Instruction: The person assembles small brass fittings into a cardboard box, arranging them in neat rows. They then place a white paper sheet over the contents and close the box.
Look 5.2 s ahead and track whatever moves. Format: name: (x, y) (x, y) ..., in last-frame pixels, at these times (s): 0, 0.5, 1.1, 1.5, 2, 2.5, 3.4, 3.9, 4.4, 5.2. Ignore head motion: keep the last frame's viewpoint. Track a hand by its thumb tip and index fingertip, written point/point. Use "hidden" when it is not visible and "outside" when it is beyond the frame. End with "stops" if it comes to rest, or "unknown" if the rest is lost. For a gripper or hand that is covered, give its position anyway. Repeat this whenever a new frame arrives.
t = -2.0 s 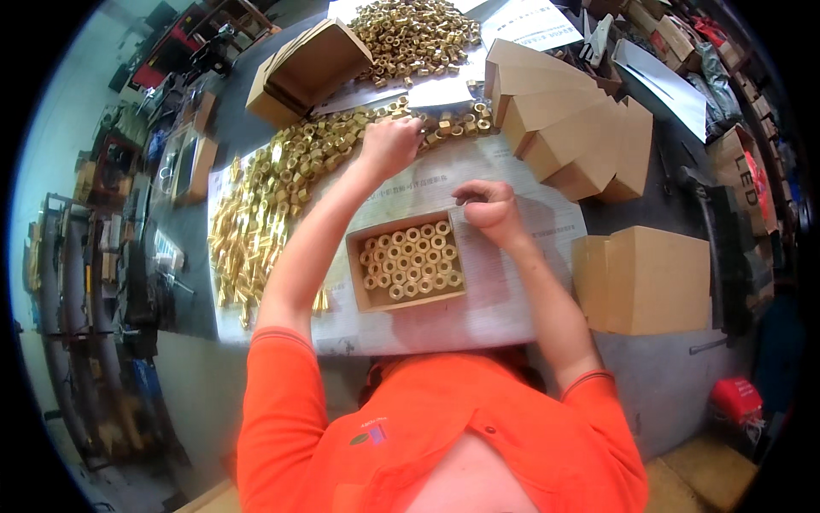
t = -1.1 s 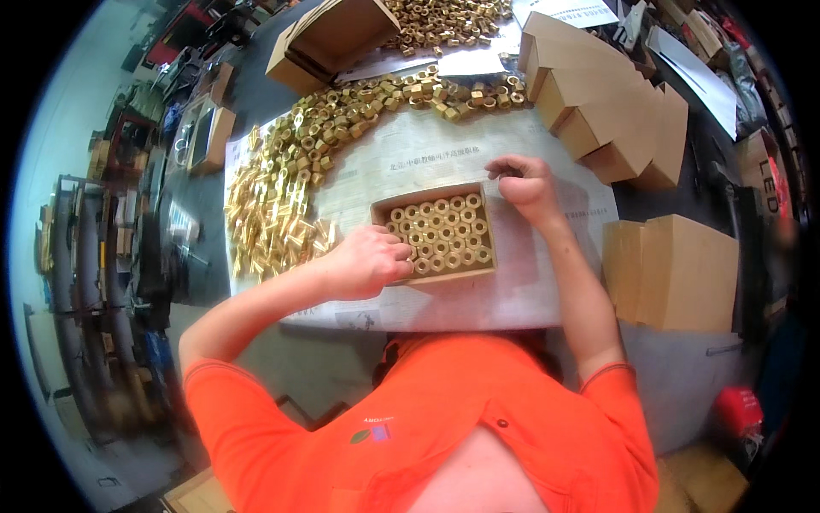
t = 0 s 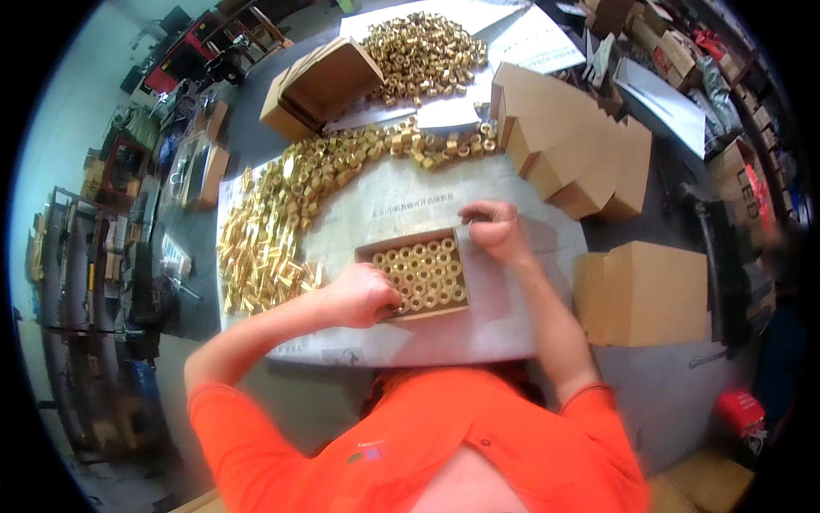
white paper sheet: (447, 114) (447, 114) (460, 112) (463, 117) (452, 104) (393, 170) (404, 269) (407, 277) (408, 280) (402, 277)
left hand: (382, 314)/(381, 306) (421, 142)/(427, 136) (440, 124)/(435, 123) (444, 131)/(440, 133) (423, 95)/(423, 96) (353, 169)/(356, 162) (364, 260)/(368, 251) (377, 281)/(381, 273) (387, 288)/(393, 279) (370, 301)/(370, 292)
right hand: (476, 223)/(464, 214) (479, 224)/(465, 213) (470, 226)/(460, 214) (473, 226)/(463, 214) (476, 225)/(463, 214) (504, 237)/(479, 224) (491, 266)/(462, 254) (467, 288)/(463, 265) (461, 291)/(465, 283) (430, 321)/(392, 279)

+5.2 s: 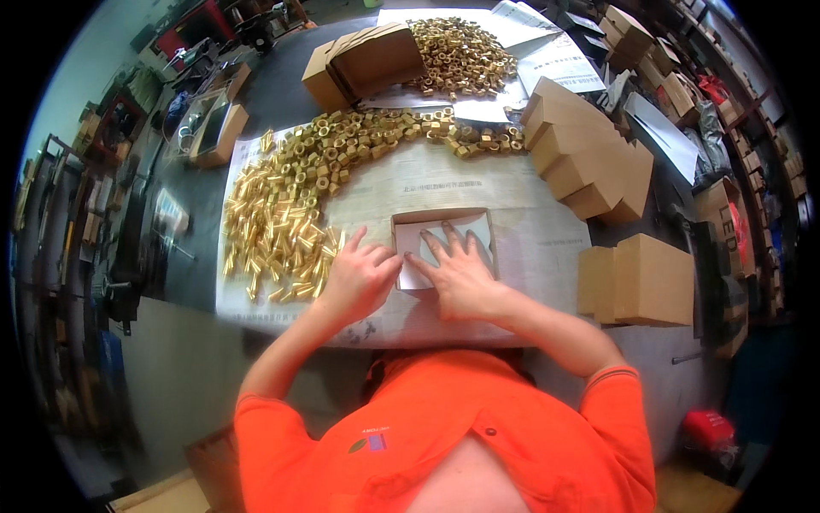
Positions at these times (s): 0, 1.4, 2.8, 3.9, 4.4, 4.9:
white paper sheet: (436, 246) (452, 239) (495, 237) stops
brass hex nut: hidden hidden (442, 182) (472, 228) stops
left hand: (395, 271)/(397, 261) (386, 249)/(385, 241) (440, 182)/(433, 175) (469, 237)/(466, 231) (471, 234)/(469, 226) (463, 164)/(468, 147)
right hand: (447, 297)/(414, 253) (429, 293)/(405, 255) (515, 224)/(508, 214) stops

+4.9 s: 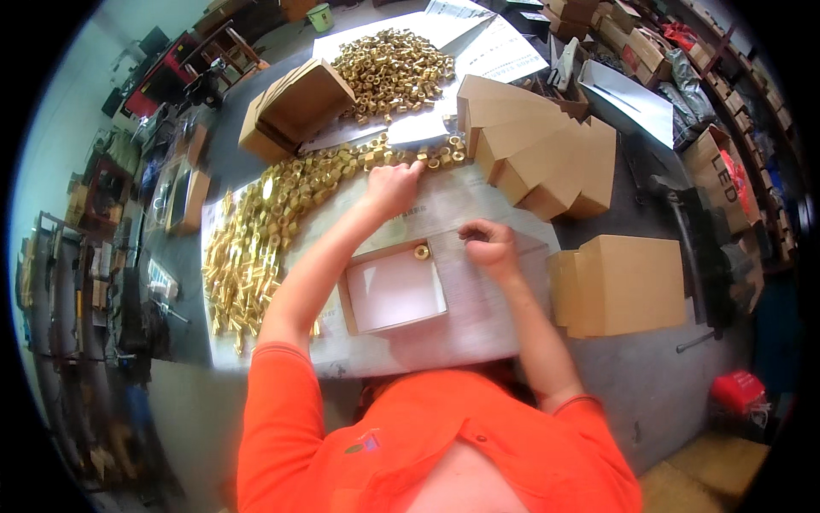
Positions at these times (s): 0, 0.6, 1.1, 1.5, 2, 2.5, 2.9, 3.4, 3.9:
brass hex nut: (418, 167) (394, 204) (390, 208) (409, 260) stops
brass hex nut: hidden hidden hidden hidden hidden (397, 167) (382, 187) (369, 204) (370, 208)
left hand: (413, 187)/(416, 167) (406, 195)/(399, 196) (391, 211)/(387, 207) (408, 266)/(406, 263) (403, 240)/(399, 233) (391, 187)/(393, 172) (391, 189)/(386, 189) (369, 198)/(364, 198) (374, 214)/(369, 210)

